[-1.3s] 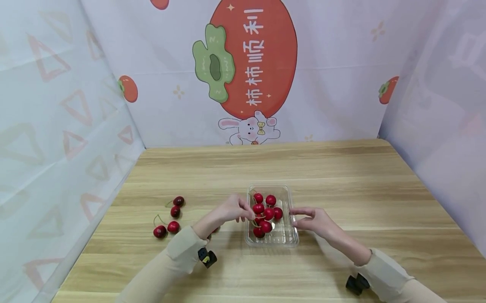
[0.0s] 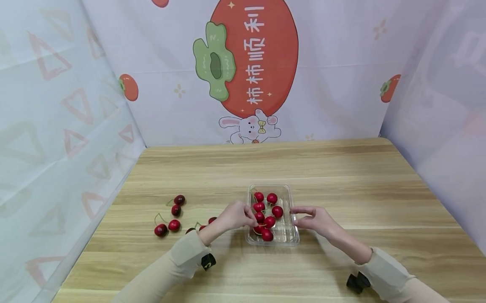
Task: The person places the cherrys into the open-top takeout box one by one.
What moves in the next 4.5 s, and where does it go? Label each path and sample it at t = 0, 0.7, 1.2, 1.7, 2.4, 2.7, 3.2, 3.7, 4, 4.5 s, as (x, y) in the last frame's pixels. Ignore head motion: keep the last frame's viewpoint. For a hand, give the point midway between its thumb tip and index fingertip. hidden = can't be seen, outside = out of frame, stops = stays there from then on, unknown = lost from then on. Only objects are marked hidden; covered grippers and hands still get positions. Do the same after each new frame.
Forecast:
left hand: (257, 226) (252, 221) (234, 216) (218, 216) (199, 222) stops

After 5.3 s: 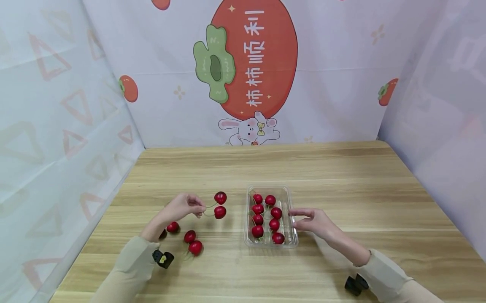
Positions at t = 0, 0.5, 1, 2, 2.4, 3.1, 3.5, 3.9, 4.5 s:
pair of red cherries: (220, 205) (237, 203) (251, 204) (264, 214) (267, 217) (268, 222) stops
left hand: (204, 211) (221, 207) (236, 208) (252, 214) (256, 217) (253, 211) (238, 210) (225, 211) (203, 219)

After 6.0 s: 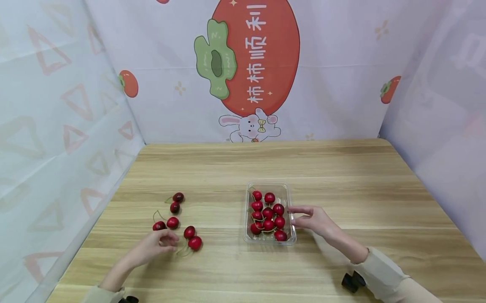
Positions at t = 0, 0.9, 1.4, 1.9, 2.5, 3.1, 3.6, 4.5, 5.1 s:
pair of red cherries: (192, 238) (191, 239) (191, 238) (192, 235) (199, 224) (214, 211) (226, 204) (251, 196) (260, 195)
left hand: (177, 247) (182, 256) (181, 256) (182, 251) (188, 239) (202, 223) (213, 214) (238, 201) (248, 200)

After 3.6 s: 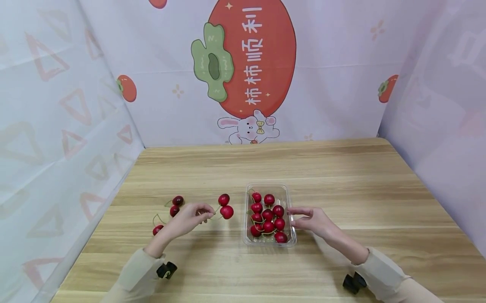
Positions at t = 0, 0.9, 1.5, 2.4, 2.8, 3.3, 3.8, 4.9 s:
pair of red cherries: (226, 206) (250, 198) (259, 197) (263, 199) (266, 200) (272, 204) stops
left hand: (213, 216) (237, 203) (247, 202) (253, 203) (250, 198) (230, 197) (209, 198) (170, 207)

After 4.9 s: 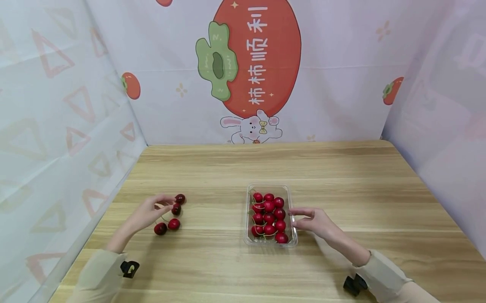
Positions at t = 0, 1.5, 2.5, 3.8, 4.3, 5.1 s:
pair of red cherries: (167, 226) (168, 226) (178, 221) (220, 203) (234, 201) (258, 201)
left hand: (172, 204) (157, 216) (164, 213) (206, 197) (221, 194) (246, 193)

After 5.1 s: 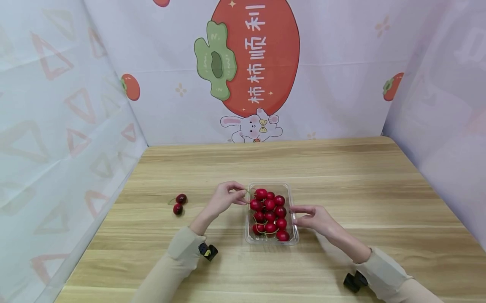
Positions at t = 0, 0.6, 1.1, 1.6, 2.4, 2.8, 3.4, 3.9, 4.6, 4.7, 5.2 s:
left hand: (246, 192) (253, 195) (254, 197) (250, 197) (223, 195) (210, 196) (190, 197) (176, 197) (169, 199) stops

